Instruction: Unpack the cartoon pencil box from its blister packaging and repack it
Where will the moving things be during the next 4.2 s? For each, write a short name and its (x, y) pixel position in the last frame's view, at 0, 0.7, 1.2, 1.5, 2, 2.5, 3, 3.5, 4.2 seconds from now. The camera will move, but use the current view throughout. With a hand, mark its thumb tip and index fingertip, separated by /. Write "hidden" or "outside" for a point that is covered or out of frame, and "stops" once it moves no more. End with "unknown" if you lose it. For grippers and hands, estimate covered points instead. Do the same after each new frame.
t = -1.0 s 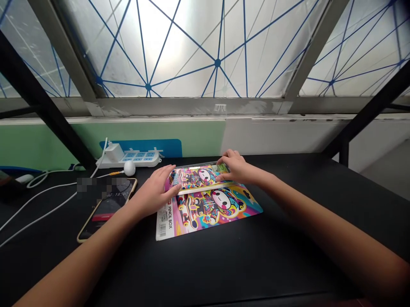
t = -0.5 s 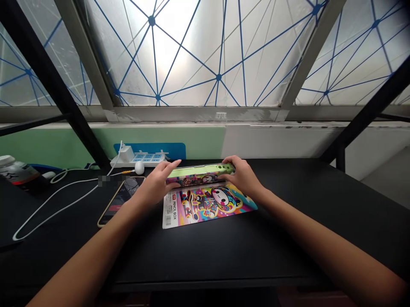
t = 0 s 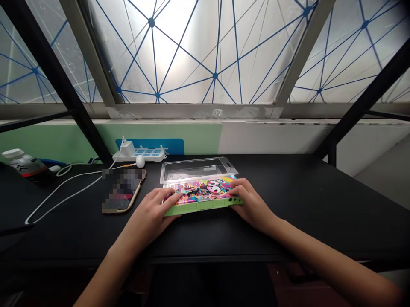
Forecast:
left hand: (176, 212)/(183, 197) (172, 214)/(161, 179) (174, 216)/(161, 180) (171, 208)/(161, 181) (172, 208)/(173, 197) (171, 207)/(168, 188) (169, 207)/(165, 183) (163, 198)/(174, 189) (167, 202)/(169, 188)
right hand: (231, 201)/(229, 197) (225, 196)/(224, 184) (231, 177)/(236, 189) (245, 195)/(228, 187) (232, 191)/(229, 195) (229, 185)/(233, 186) (195, 185)/(195, 186) (200, 179)/(197, 177) (236, 205)/(229, 181)

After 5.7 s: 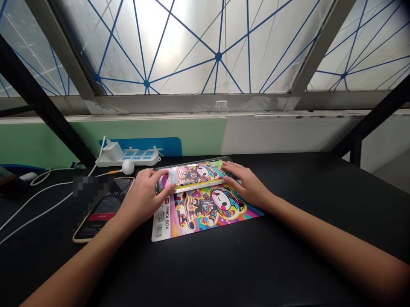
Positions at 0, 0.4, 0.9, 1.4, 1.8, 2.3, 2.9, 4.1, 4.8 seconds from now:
cartoon pencil box: (197, 175) (198, 174) (190, 173) (189, 174) (190, 180) (189, 185) (192, 194) (196, 199) hidden
printed cardboard backing card: (205, 211) (203, 210) (214, 221) (216, 232) (230, 216) (261, 193) (267, 195) (263, 200) (208, 202)
clear plastic blister tray: (199, 165) (203, 173) (193, 172) (193, 173) (191, 178) (190, 186) (195, 195) (194, 201) hidden
left hand: (173, 184)/(169, 171) (187, 192)/(183, 171) (169, 183)/(176, 172) (169, 184)/(175, 172) (179, 190)/(176, 180) (180, 189)/(183, 176) (181, 191)/(184, 187) (146, 164)/(165, 162) (136, 164)/(159, 160)
right hand: (225, 178)/(219, 167) (211, 215)/(205, 204) (209, 226)/(205, 208) (214, 203)/(219, 199) (231, 182)/(240, 184) (233, 178)/(234, 179) (246, 180)/(248, 183) (242, 193)/(239, 182) (171, 203)/(171, 182)

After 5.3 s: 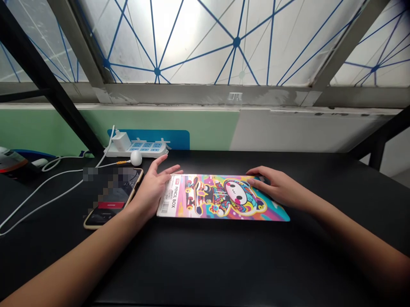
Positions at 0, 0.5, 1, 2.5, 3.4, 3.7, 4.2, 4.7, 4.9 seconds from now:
cartoon pencil box: hidden hidden (218, 172) (217, 184) hidden hidden hidden hidden hidden
printed cardboard backing card: (219, 197) (217, 199) (218, 181) (219, 164) (214, 185) (217, 186) (219, 187) (234, 185) (238, 186)
clear plastic blister tray: hidden hidden (218, 171) (219, 184) hidden hidden hidden hidden hidden
left hand: (173, 175)/(167, 156) (175, 171)/(170, 163) (160, 154)/(165, 173) (188, 183)/(182, 151) (190, 200)/(195, 201) (197, 209)/(194, 173) (197, 202)/(189, 171) stops
right hand: (246, 179)/(244, 175) (241, 186)/(245, 182) (254, 177)/(266, 178) (252, 181)/(258, 163) (233, 203)/(223, 184) (226, 210)/(216, 184) (243, 222)/(228, 185) (236, 201)/(229, 181) (226, 213)/(217, 183)

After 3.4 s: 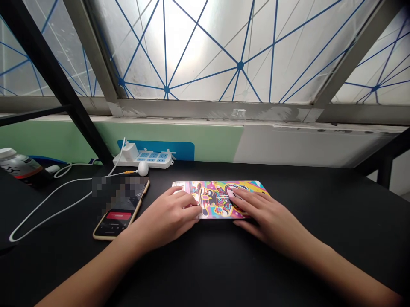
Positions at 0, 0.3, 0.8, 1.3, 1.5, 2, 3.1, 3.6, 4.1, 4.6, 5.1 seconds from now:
cartoon pencil box: hidden hidden hidden hidden hidden (204, 200) (203, 200) (201, 196) (212, 189) (210, 189) (209, 189)
printed cardboard backing card: (219, 200) (222, 201) (224, 202) (241, 203) (244, 204) (261, 203) (283, 211) (322, 233) (223, 238) (219, 232) (160, 246)
clear plastic blister tray: hidden hidden hidden hidden hidden (204, 208) (192, 212) (193, 215) (217, 203) (213, 198) (219, 199)
left hand: (196, 215)/(201, 216) (203, 224)/(200, 186) (202, 217)/(195, 183) (202, 216)/(194, 184) (202, 216)/(195, 184) (202, 216)/(195, 185) (211, 222)/(204, 189) (199, 202)/(199, 186) (209, 194)/(208, 181) (206, 194)/(205, 180) (203, 192)/(203, 184)
right hand: (238, 219)/(228, 199) (231, 225)/(221, 199) (249, 239)/(233, 200) (242, 217)/(234, 196) (231, 229)/(222, 197) (257, 219)/(247, 197) (263, 212)/(246, 195) (301, 228)/(286, 205) (186, 255)/(181, 228) (181, 247)/(177, 221) (213, 197)/(213, 202)

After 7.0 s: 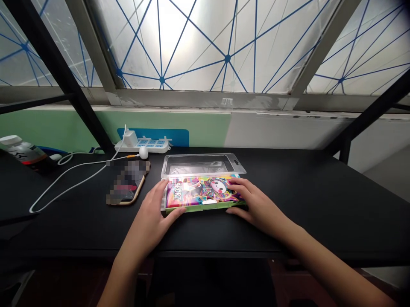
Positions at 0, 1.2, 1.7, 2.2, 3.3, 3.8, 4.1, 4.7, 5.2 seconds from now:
cartoon pencil box: (204, 193) (211, 193) (211, 190) (211, 184) (210, 190) (204, 190) (201, 188) (203, 189) (209, 195)
left hand: (181, 205)/(172, 180) (181, 210)/(166, 173) (178, 202)/(161, 174) (176, 200)/(167, 178) (175, 197)/(174, 187) (180, 205)/(169, 176) (176, 201)/(169, 174) (166, 191)/(179, 181) (175, 201)/(170, 181)
right hand: (229, 207)/(226, 189) (237, 167)/(238, 159) (240, 210)/(247, 161) (240, 191)/(241, 165) (239, 180)/(243, 185) (212, 181)/(211, 180) (203, 176)/(203, 180) (213, 175)/(206, 175) (246, 222)/(236, 175)

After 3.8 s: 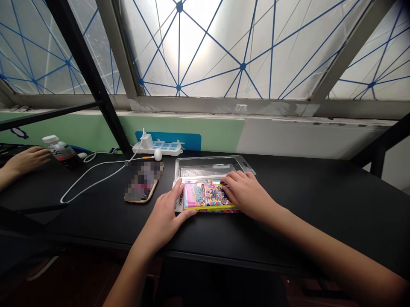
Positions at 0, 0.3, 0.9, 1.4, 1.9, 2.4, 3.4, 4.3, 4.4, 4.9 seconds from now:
cartoon pencil box: (217, 194) (213, 193) (216, 193) (221, 200) (220, 194) (220, 185) (213, 166) stops
printed cardboard backing card: (217, 211) (217, 211) (217, 211) (217, 211) (217, 211) (217, 211) (217, 211) (223, 183) (224, 187) (238, 200)
clear plastic blister tray: (214, 167) (214, 167) (214, 167) (214, 167) (214, 167) (214, 167) (214, 167) (220, 160) stops
left hand: (192, 208)/(182, 179) (188, 203)/(182, 176) (180, 192)/(191, 184) (187, 203)/(182, 184) (179, 196)/(180, 181) (194, 201)/(181, 171) (196, 172)/(190, 161) (208, 170)/(207, 163) stops
right hand: (224, 186)/(223, 185) (216, 181)/(215, 184) (227, 180)/(220, 180) (259, 231)/(249, 182) (254, 199)/(248, 182) (256, 194)/(253, 172) (238, 169)/(235, 157) (220, 220)/(209, 186) (223, 218)/(212, 190) (222, 197)/(228, 195)

